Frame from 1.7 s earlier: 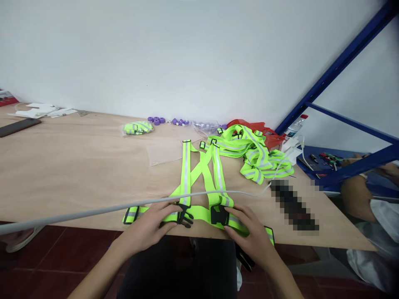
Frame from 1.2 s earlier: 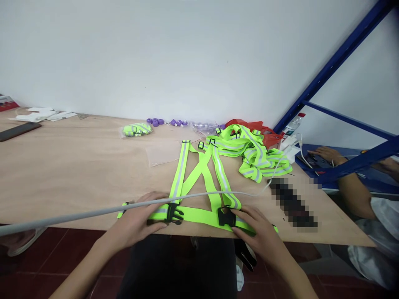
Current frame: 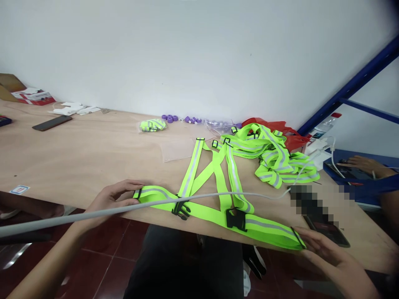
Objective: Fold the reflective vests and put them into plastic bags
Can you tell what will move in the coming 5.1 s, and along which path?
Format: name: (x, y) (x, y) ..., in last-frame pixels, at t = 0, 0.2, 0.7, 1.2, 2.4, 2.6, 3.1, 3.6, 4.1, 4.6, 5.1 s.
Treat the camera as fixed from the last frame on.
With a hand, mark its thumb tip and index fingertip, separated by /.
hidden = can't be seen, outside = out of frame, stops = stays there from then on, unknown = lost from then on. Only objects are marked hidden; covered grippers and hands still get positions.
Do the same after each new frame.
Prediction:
left hand: (140, 199)/(143, 190) (137, 201)/(147, 193) (129, 208)/(139, 199) (136, 210)/(147, 195) (195, 220)/(194, 195) (198, 221)/(197, 197) (200, 221)/(198, 197) (200, 219)/(201, 198) (202, 222)/(199, 202) (206, 224)/(206, 203) (159, 217)/(166, 203)
right hand: (297, 248)/(291, 232) (295, 246)/(289, 228) (294, 245)/(281, 231) (286, 241)/(278, 224) (241, 229)/(244, 207) (237, 230)/(239, 207) (236, 228)/(237, 205) (235, 228)/(235, 205) (233, 227)/(233, 205) (230, 225)/(229, 200) (275, 245)/(273, 219)

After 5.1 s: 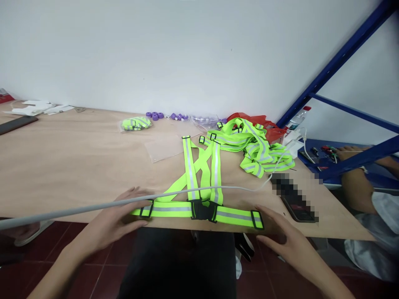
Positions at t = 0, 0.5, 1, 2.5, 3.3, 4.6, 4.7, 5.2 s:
left hand: (146, 219)/(154, 203) (146, 214)/(156, 193) (141, 208)/(150, 192) (170, 274)/(193, 225) (211, 232)/(222, 227) (218, 228)/(220, 225) (215, 228)/(220, 226) (199, 206)/(207, 198)
right hand: (259, 230)/(257, 206) (252, 229)/(246, 211) (263, 216)/(254, 204) (237, 197)/(238, 173) (193, 139)/(191, 138) (187, 136)/(184, 131) (185, 135)/(182, 131) (185, 135)/(179, 132)

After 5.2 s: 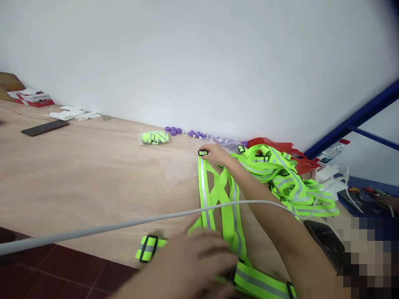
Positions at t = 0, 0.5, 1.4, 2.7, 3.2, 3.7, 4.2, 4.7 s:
neon yellow reflective strap vest: (218, 223) (218, 224) (217, 225) (221, 222) (224, 226) (226, 226) (226, 226) (226, 230)
left hand: (232, 273)/(243, 263) (203, 156)/(205, 155) (205, 151)/(201, 156) (211, 157)/(211, 153) (208, 157)/(202, 156) unknown
right hand: (204, 157)/(198, 152) (207, 156)/(202, 150) (207, 159)/(203, 153) (238, 254)/(230, 230) (247, 243)/(242, 241) (243, 231)/(245, 240) (239, 237)/(232, 220) (239, 237)/(229, 220)

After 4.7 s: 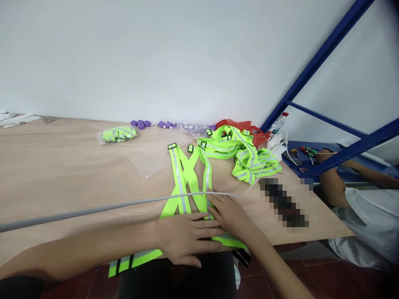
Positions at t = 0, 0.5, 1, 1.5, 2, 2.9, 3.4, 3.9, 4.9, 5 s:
left hand: (205, 270)/(225, 248) (199, 274)/(226, 248) (213, 280)/(225, 248) (212, 281)/(223, 248) (214, 283)/(222, 249) (218, 273)/(218, 247) (222, 264)/(219, 227) (217, 262)/(218, 227) (214, 236)/(216, 228) (214, 235)/(216, 227)
right hand: (210, 207)/(202, 195) (202, 193)/(200, 180) (201, 176)/(202, 164) (204, 184)/(203, 163) (206, 173)/(202, 164) (205, 162)/(200, 157) (205, 161)/(200, 157) (206, 157)/(200, 152) (201, 148)/(201, 146) (200, 147)/(201, 146)

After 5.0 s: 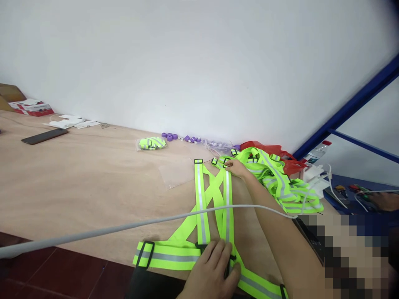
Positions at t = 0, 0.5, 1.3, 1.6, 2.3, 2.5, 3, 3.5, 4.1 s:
left hand: (234, 271)/(237, 262) (232, 267)/(235, 262) (232, 268)/(236, 262) outside/(238, 263) outside/(240, 265) outside/(240, 266) outside/(239, 264) outside/(239, 265) (236, 273)/(236, 265)
right hand: (222, 166)/(223, 165) (224, 167)/(223, 164) (225, 169)/(223, 165) (227, 195)/(222, 187) (218, 225)/(211, 207) (213, 217)/(209, 200) (208, 194)/(201, 182) (205, 174)/(199, 170) (200, 165)/(198, 160)

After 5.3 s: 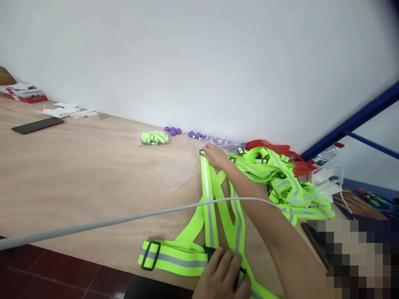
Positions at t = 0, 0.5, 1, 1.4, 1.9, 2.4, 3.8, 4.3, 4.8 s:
neon yellow reflective strap vest: (221, 221) (222, 221) (221, 224) (222, 225) (223, 225) (225, 236) (221, 226) (221, 222) (219, 222)
left hand: (244, 277)/(245, 274) (245, 270)/(246, 274) (246, 275)/(245, 273) (248, 293)/(245, 274) outside/(250, 277) (180, 283)/(194, 256) (145, 256)/(153, 240) (143, 251)/(154, 227) (156, 256)/(167, 231)
right hand: (204, 154)/(202, 150) (206, 150)/(204, 147) (202, 157)/(199, 153) (204, 161)/(201, 154) (199, 224)/(190, 209) (264, 285)/(252, 257) outside/(285, 293) outside/(288, 281) (283, 298)/(267, 265)

